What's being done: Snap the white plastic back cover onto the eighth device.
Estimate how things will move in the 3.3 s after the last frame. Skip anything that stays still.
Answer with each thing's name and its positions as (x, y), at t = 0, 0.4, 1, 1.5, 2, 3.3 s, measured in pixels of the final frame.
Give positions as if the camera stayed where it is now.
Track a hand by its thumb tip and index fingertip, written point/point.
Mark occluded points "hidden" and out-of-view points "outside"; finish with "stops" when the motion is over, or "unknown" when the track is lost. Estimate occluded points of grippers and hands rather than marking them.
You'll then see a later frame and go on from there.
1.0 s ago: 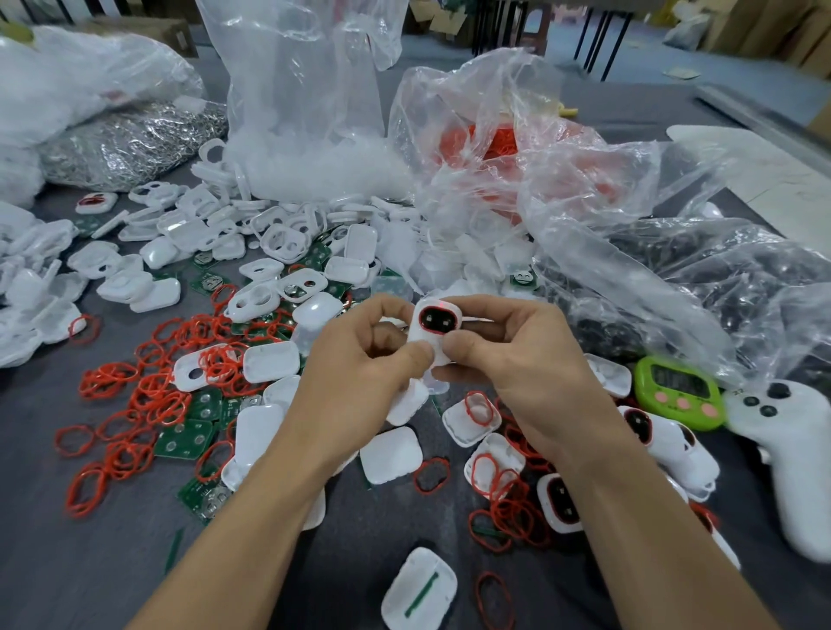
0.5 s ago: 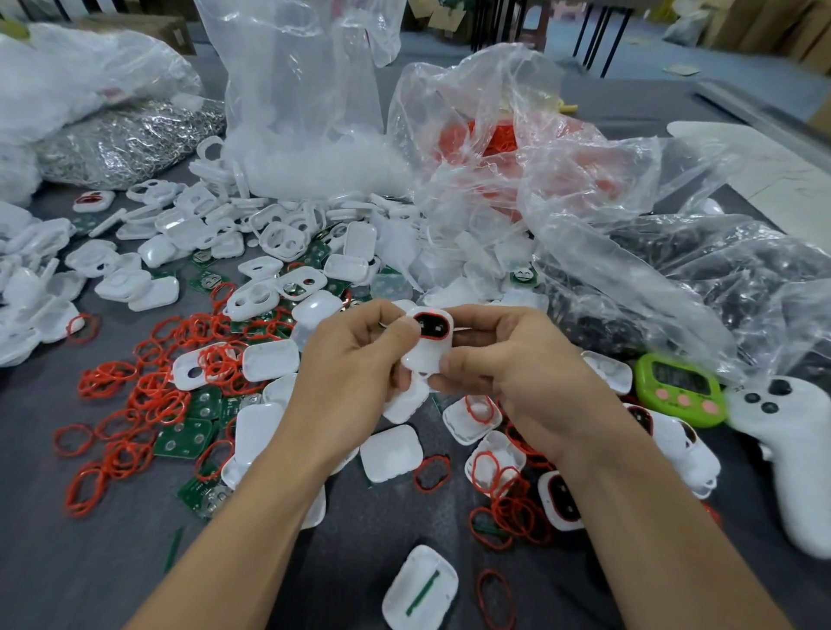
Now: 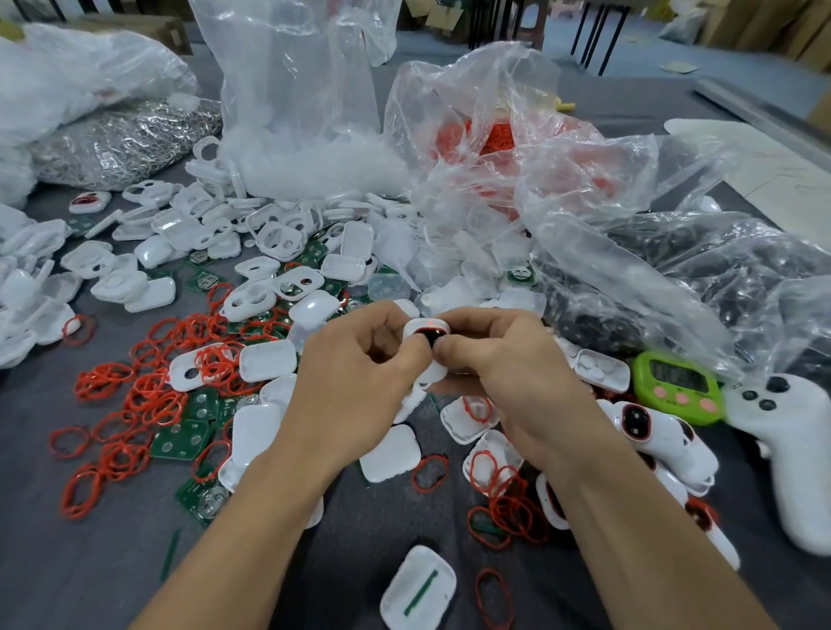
left hand: (423, 332)/(419, 348) (427, 339)/(425, 352) (427, 329)/(416, 351) (411, 358)/(421, 353) (427, 344)/(423, 342) (423, 325)/(419, 348)
right hand: (430, 352)/(415, 342) (430, 354)/(415, 335) (425, 369)/(407, 340) stops

